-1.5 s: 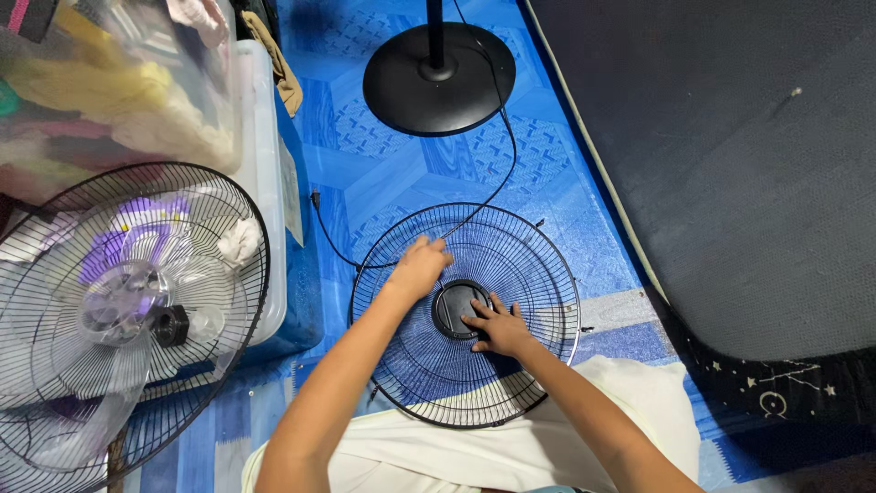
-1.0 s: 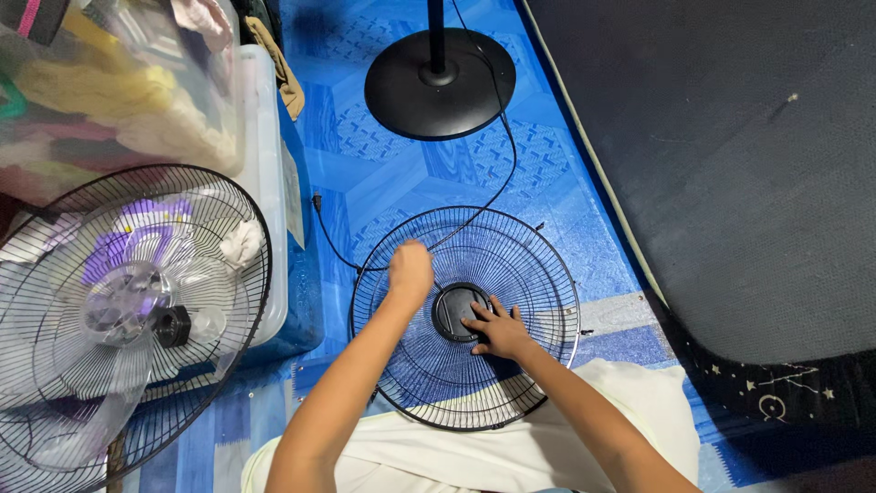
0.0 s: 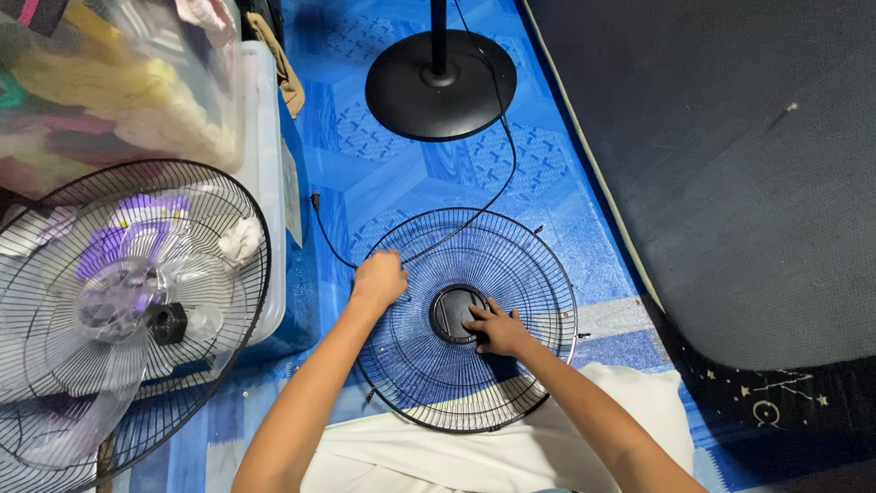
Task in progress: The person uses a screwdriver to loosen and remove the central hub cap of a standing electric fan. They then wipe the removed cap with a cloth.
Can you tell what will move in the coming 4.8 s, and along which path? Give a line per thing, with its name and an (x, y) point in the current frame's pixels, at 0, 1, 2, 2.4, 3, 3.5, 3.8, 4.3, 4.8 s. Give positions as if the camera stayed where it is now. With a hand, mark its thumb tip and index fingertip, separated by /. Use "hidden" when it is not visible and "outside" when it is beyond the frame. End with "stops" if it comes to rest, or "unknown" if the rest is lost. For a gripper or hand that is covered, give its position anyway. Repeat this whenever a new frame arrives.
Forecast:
blue-handled screwdriver: (409, 278) (418, 280) (442, 287) (455, 284) (448, 282) (449, 268) (444, 280) (450, 278) (452, 278)
left hand: (406, 271)/(392, 261) (410, 266)/(390, 267) (438, 268)/(448, 262) (452, 269)/(455, 257) (439, 272)/(435, 266) (458, 276)/(434, 275) (438, 275)/(436, 261) (440, 274)/(438, 268) (458, 266)/(431, 257)
right hand: (482, 356)/(464, 324) (481, 356)/(464, 324) (481, 356)/(462, 324) (446, 291)/(454, 259) (433, 288)/(433, 276) (439, 282)/(441, 257) (435, 284)/(432, 252) (437, 279)/(433, 260) (439, 289)/(440, 276)

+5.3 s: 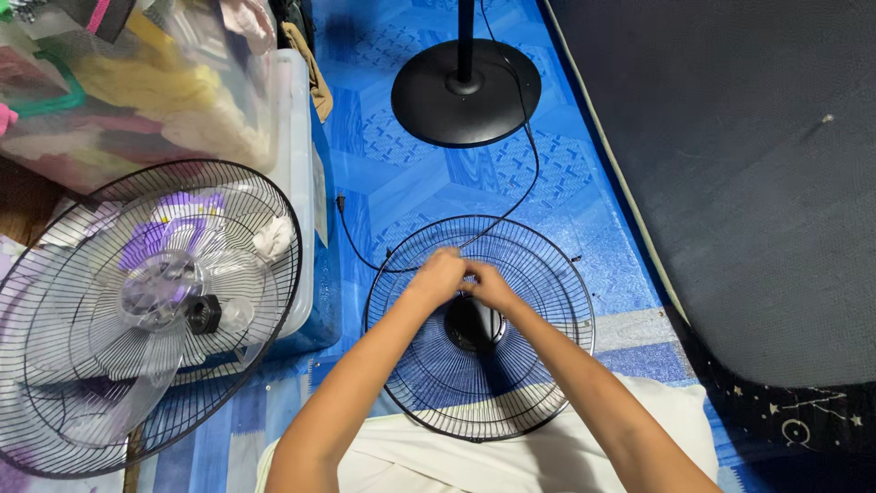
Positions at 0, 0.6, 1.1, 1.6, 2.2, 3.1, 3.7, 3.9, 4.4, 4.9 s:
blue-handled screwdriver: (468, 281) (460, 298) (459, 298) (459, 300) (472, 322) (464, 317) (468, 302) (472, 297) (464, 300) (463, 306)
left hand: (460, 279)/(462, 268) (465, 275)/(453, 275) (471, 291)/(460, 251) (459, 277)/(466, 274) (476, 295)/(480, 281) (464, 299)/(474, 299) (461, 295)/(452, 285) (467, 296)/(463, 282) (467, 304)/(460, 276) (457, 295)/(464, 288)
right hand: (459, 287)/(456, 270) (460, 333)/(489, 287) (476, 369)/(490, 309) (477, 371)/(489, 310) (519, 370)/(496, 310) (515, 362)/(491, 309) (458, 305)/(455, 286) (460, 305)/(455, 283) (452, 307)/(449, 281) (458, 306)/(454, 292)

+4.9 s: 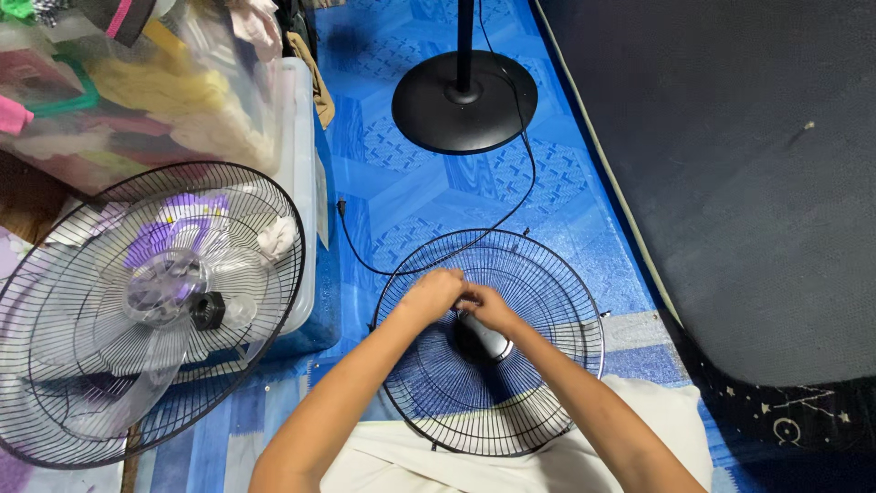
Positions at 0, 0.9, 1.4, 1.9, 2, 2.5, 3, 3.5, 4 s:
left hand: (456, 297)/(463, 290) (461, 315)/(463, 291) (460, 309)/(464, 294) (456, 306)/(457, 287) (456, 307)/(461, 293) (457, 295)/(447, 296) (456, 320)/(465, 293) (455, 311)/(462, 295) (458, 310)/(454, 297)

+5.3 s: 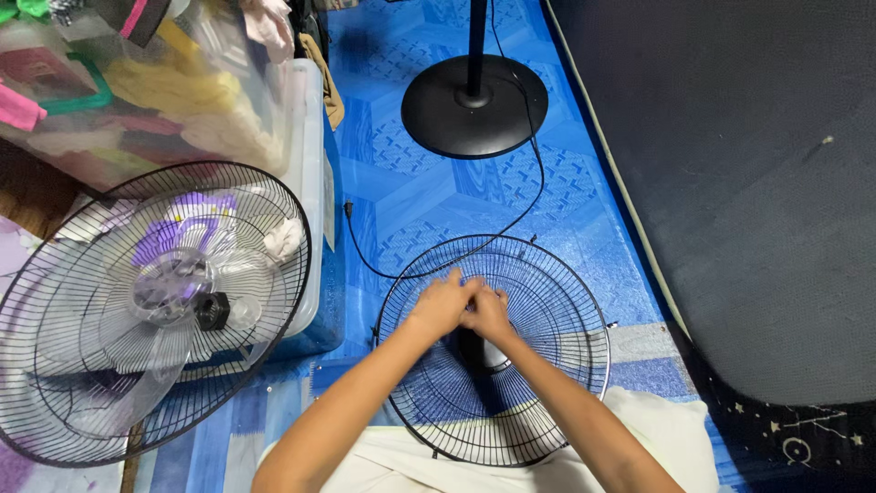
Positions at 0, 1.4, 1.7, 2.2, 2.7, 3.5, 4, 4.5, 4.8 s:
left hand: (464, 313)/(475, 283) (464, 322)/(473, 299) (467, 307)/(452, 304) (461, 315)/(465, 301) (464, 316)/(471, 305) (457, 305)/(458, 284) (469, 310)/(475, 304) (470, 297)/(456, 296) (453, 310)/(441, 301)
right hand: (456, 314)/(461, 292) (455, 321)/(453, 303) (451, 319)/(453, 304) (462, 320)/(467, 305) (458, 323)/(457, 304) (460, 317)/(463, 305) (461, 319)/(462, 302) (477, 354)/(497, 307) (494, 381)/(509, 326)

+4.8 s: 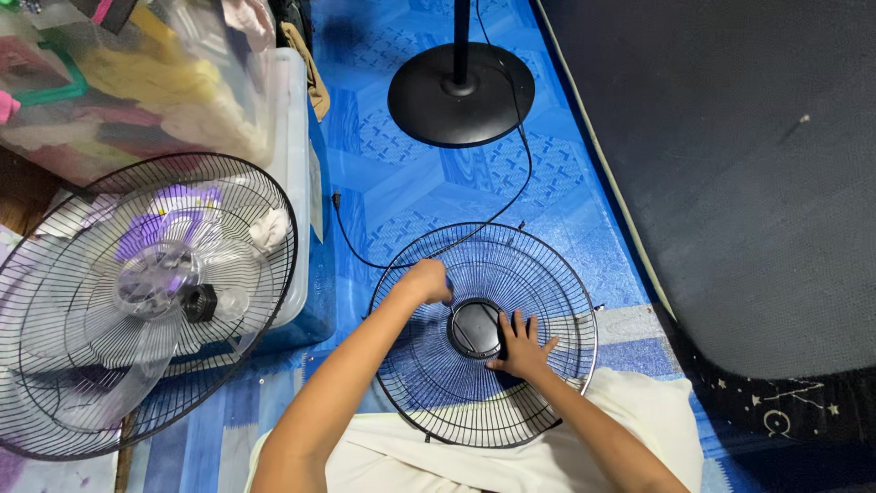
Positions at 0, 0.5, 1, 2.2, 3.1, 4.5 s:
blue-handled screwdriver: (450, 299) (447, 303) (455, 318) (453, 313) (459, 295) (457, 298)
left hand: (446, 299)/(434, 291) (450, 294)/(440, 269) (457, 302)/(466, 302) (452, 296)/(483, 284) (448, 296)/(454, 289) (445, 299)/(445, 283)
right hand: (488, 370)/(502, 315) (486, 370)/(500, 316) (486, 371)/(500, 316) (464, 331)/(472, 301) (449, 302)/(445, 285) (448, 312)/(445, 305)

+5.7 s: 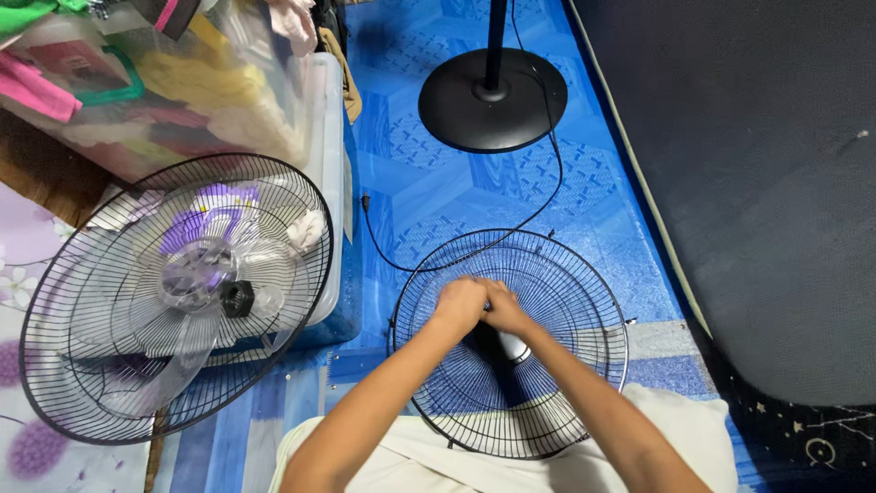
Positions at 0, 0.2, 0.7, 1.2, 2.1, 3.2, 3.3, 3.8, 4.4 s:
blue-handled screwdriver: (487, 305) (482, 301) (479, 307) (484, 305) (472, 323) (459, 318) (461, 319) (448, 319) (452, 313)
left hand: (473, 304)/(474, 295) (475, 310)/(482, 303) (466, 296)/(462, 294) (479, 316)/(483, 303) (475, 314)/(485, 307) (441, 318)/(449, 314) (445, 320)/(454, 313) (438, 302)/(420, 287) (433, 315)/(446, 298)
right hand: (472, 313)/(473, 282) (474, 320)/(470, 312) (462, 317)/(470, 299) (469, 317)/(471, 300) (545, 344)/(562, 312) (602, 324)/(602, 328) stops

